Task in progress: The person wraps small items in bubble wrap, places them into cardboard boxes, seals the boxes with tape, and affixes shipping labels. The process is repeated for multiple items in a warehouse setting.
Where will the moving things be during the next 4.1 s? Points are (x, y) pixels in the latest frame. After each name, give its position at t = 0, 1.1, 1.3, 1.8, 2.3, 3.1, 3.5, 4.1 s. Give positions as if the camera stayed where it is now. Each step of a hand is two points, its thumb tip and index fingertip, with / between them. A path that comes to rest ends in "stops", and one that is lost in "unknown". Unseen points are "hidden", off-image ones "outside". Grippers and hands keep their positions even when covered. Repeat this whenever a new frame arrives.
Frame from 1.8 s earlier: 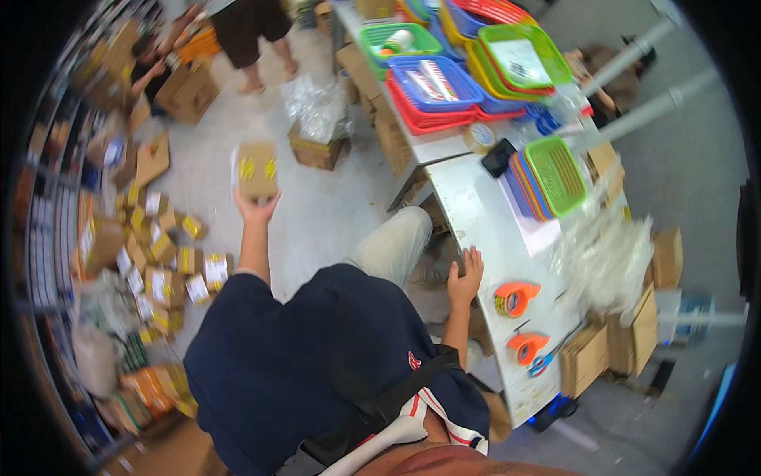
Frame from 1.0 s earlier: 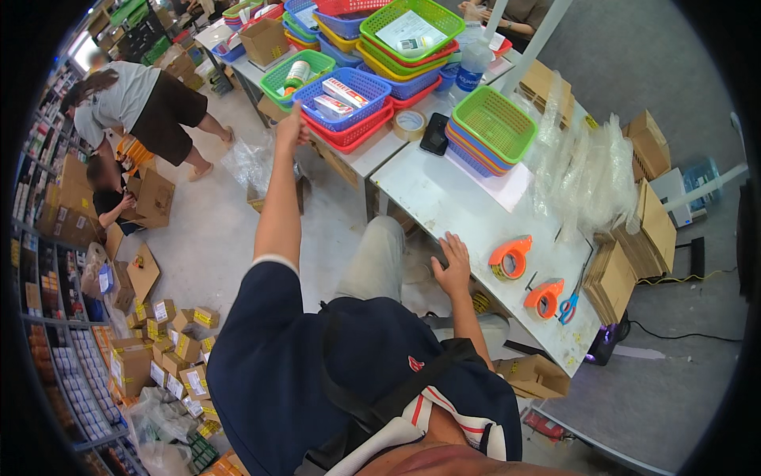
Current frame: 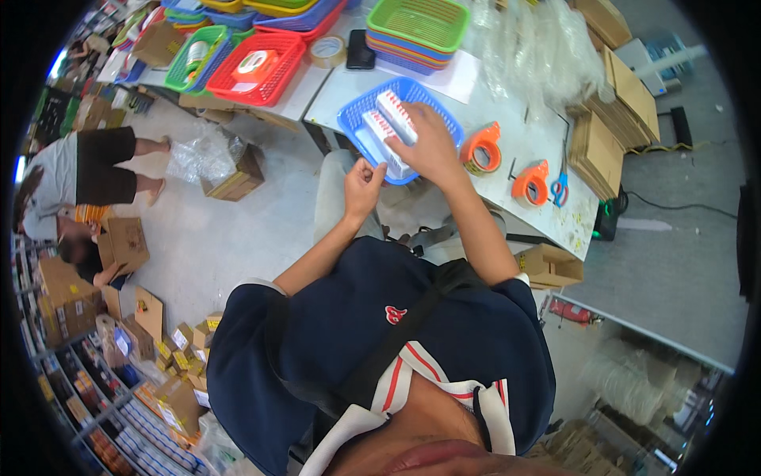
blue plastic basket: (400, 129) (418, 4) (421, 17) stops
pair of red and white toothpaste boxes: (390, 129) (535, 154) (478, 162) (420, 181) (427, 182) (448, 151) (454, 149) (465, 151)
white shipping label: (396, 149) (425, 1) (435, 19) (418, 25) (433, 29) (415, 26) (424, 24) (404, 22)
left hand: (384, 166)/(382, 172) (419, 29)/(420, 48) (421, 49)/(417, 60) (460, 47)/(441, 40) (443, 6)/(426, 8) (464, 40)/(440, 38) (430, 17)/outside outside
right hand: (396, 139)/(407, 105) (520, 184)/(510, 146) (464, 182)/(464, 162) (406, 198)/(409, 178) (411, 196)/(411, 186) (432, 166)/(431, 155) (440, 159)/(435, 152) (452, 163)/(445, 154)

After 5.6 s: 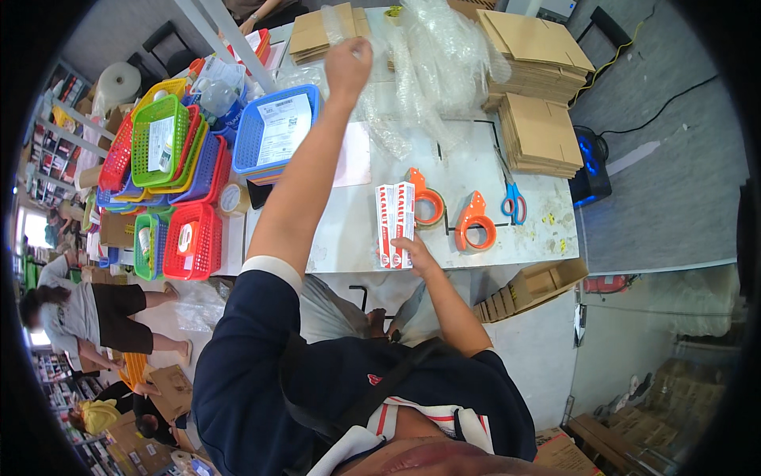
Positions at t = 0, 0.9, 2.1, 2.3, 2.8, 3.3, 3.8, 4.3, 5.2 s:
pair of red and white toothpaste boxes: (396, 225) (407, 214) (397, 243) (397, 243) (397, 243) (397, 243) (397, 243) (397, 243) (412, 206)
sheet of bubble wrap: (363, 89) (362, 206) (413, 284) (420, 279) (332, 324) (324, 308) (364, 269) (370, 256) (352, 239)
orange tape dispenser with yellow tape: (424, 200) (448, 180) stops
left hand: (370, 44)/(367, 42) (374, 277)/(368, 266) (362, 261)/(361, 258) (375, 313)/(357, 275) (289, 322)/(312, 306) (324, 367)/(251, 261) (319, 264)/(309, 225) (331, 252)/(316, 230) (311, 219)/(303, 206)
right hand: (392, 242)/(384, 231) (416, 224)/(436, 194) (459, 265)/(449, 265) (456, 252)/(438, 249) (371, 304)/(354, 261) (356, 256)/(361, 244) (357, 219)/(362, 214) (351, 226)/(358, 220) (409, 216)/(433, 190)

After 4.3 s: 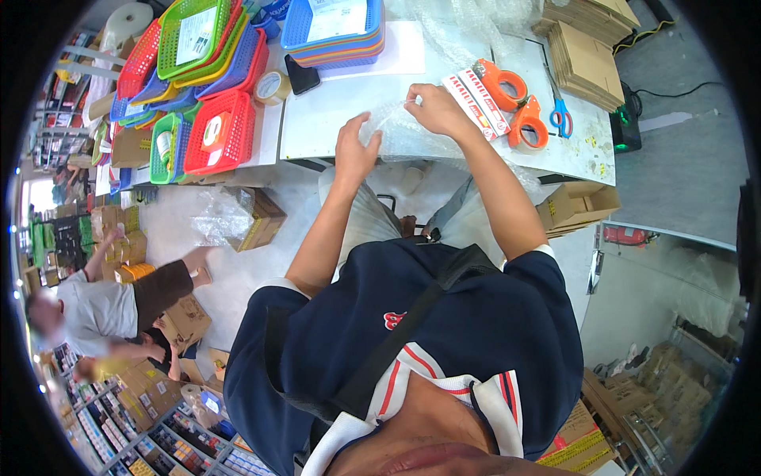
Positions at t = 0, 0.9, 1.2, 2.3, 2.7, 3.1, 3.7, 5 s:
pair of red and white toothpaste boxes: (477, 105) (469, 95) (472, 80) (474, 120) (323, 132) (322, 124) (326, 123) (329, 124)
sheet of bubble wrap: (422, 140) (400, 127) (392, 123) (401, 126) stops
left hand: (380, 135)/(366, 113) (357, 106)/(350, 92) (432, 146)/(424, 116) (404, 105)/(402, 94) (321, 114)/(335, 110) (321, 103)/(330, 106) (329, 109)/(328, 110) (336, 107)/(328, 106)
right hand: (406, 108)/(412, 104) (458, 112)/(482, 90) (467, 96)/(487, 78) (469, 112)/(483, 119) (333, 138)/(349, 106) (346, 131)/(356, 117) (345, 131)/(359, 114) (335, 137)/(367, 100)

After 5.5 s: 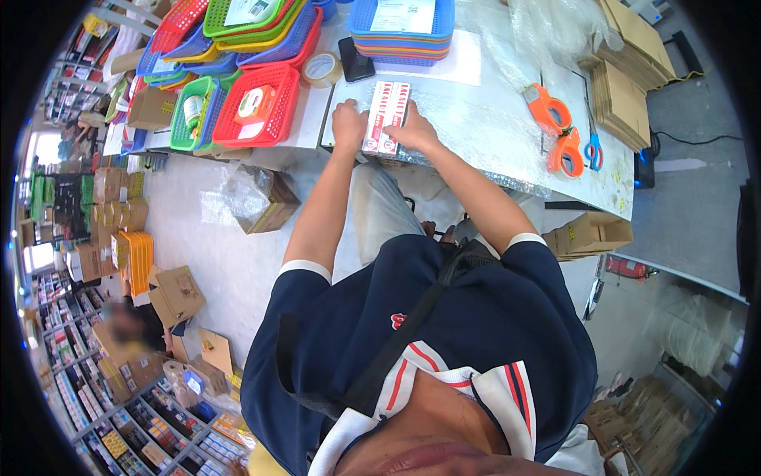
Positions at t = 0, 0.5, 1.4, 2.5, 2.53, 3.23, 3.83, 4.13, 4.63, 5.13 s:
pair of red and white toothpaste boxes: (386, 118) (386, 119) (389, 117) (415, 120) (417, 120) (429, 125) (430, 124) (435, 123) (457, 122) (474, 129)
sheet of bubble wrap: (452, 137) (450, 135) (454, 138) (475, 143) (477, 144) (485, 142) (466, 134) (470, 134) (489, 134) (492, 135)
left hand: (363, 109)/(355, 105) (369, 106)/(374, 101) (365, 137)/(375, 99) (408, 132)/(410, 107) (408, 131)/(410, 107) (417, 147)/(414, 119) (414, 144)/(411, 125) (415, 140)/(418, 122) (457, 144)/(451, 120) (457, 148)/(453, 134)
right hand: (386, 131)/(415, 101) (393, 131)/(414, 105) (400, 125)/(412, 110) (415, 125)/(419, 120) (416, 125)/(420, 119) (448, 131)/(445, 126) (442, 127)/(442, 110) (449, 125)/(444, 117) (465, 122)/(467, 123) (486, 137)/(486, 132)

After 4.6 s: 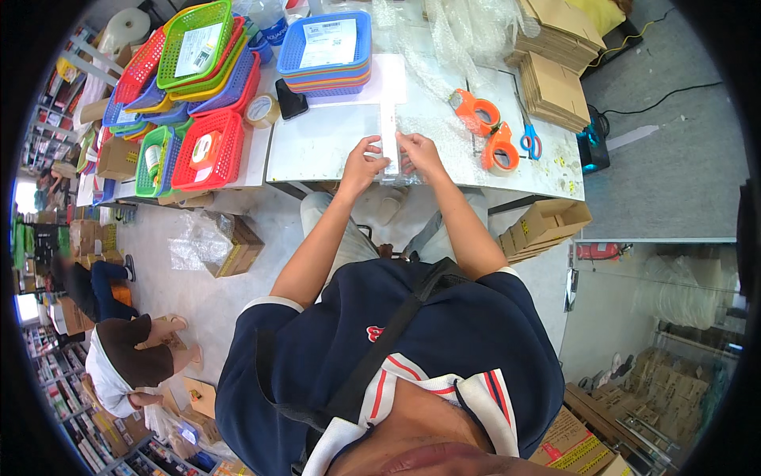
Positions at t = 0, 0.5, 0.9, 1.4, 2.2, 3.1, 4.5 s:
pair of red and white toothpaste boxes: (389, 140) (407, 145) (397, 145) (436, 146) (419, 159) (415, 139) (406, 139)
sheet of bubble wrap: (416, 145) (423, 147) (401, 148) (436, 147) (419, 159) (415, 139) (406, 139)
orange tape dispenser with clear tape: (499, 150) (499, 150) (499, 150) (499, 150) (499, 150) (504, 145) (435, 142)
left hand: (390, 161)/(382, 140) (392, 165)/(388, 153) (380, 161)/(378, 150) (417, 161)/(411, 150) (419, 176)/(383, 148) (392, 152)/(399, 132) (398, 150)/(398, 129)
right hand: (395, 139)/(400, 140) (421, 150)/(421, 146) (413, 152)/(412, 140) (451, 149)/(452, 147) (434, 160)/(435, 150) (471, 141)/(481, 137) (460, 144)/(448, 118)

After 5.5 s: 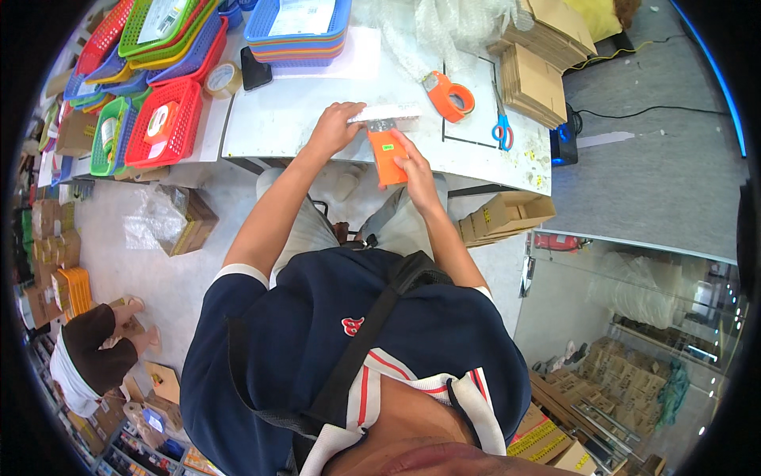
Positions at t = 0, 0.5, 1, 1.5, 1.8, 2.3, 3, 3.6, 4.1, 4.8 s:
pair of red and white toothpaste boxes: (383, 114) (384, 120) (390, 121) (400, 89) (396, 81) stops
sheet of bubble wrap: (383, 114) (384, 120) (390, 121) (400, 89) (396, 81) stops
orange tape dispenser with clear tape: (388, 152) (390, 164) (419, 163) (484, 141) stops
brown folding cardboard box: hidden hidden hidden (559, 13) (559, 13) (557, 12) (595, 10) (355, 129) (363, 114) (384, 122)
left hand: (360, 123)/(365, 105) (363, 126)/(363, 105) (363, 129)/(368, 99) (373, 113)/(384, 82) (356, 127)/(349, 97) (350, 136)/(337, 114) (369, 116)/(365, 97) (286, 98)/(290, 89) (326, 99)/(298, 78) (359, 121)/(339, 92)
right hand: (397, 158)/(393, 130) (398, 157)/(393, 141) (429, 155)/(428, 144) (458, 153)/(473, 128) (499, 103)/(516, 94) (535, 27)/(541, 15) (654, 82)/(650, 76) (403, 148)/(405, 132) (405, 129)/(413, 126) (410, 79)/(422, 88)

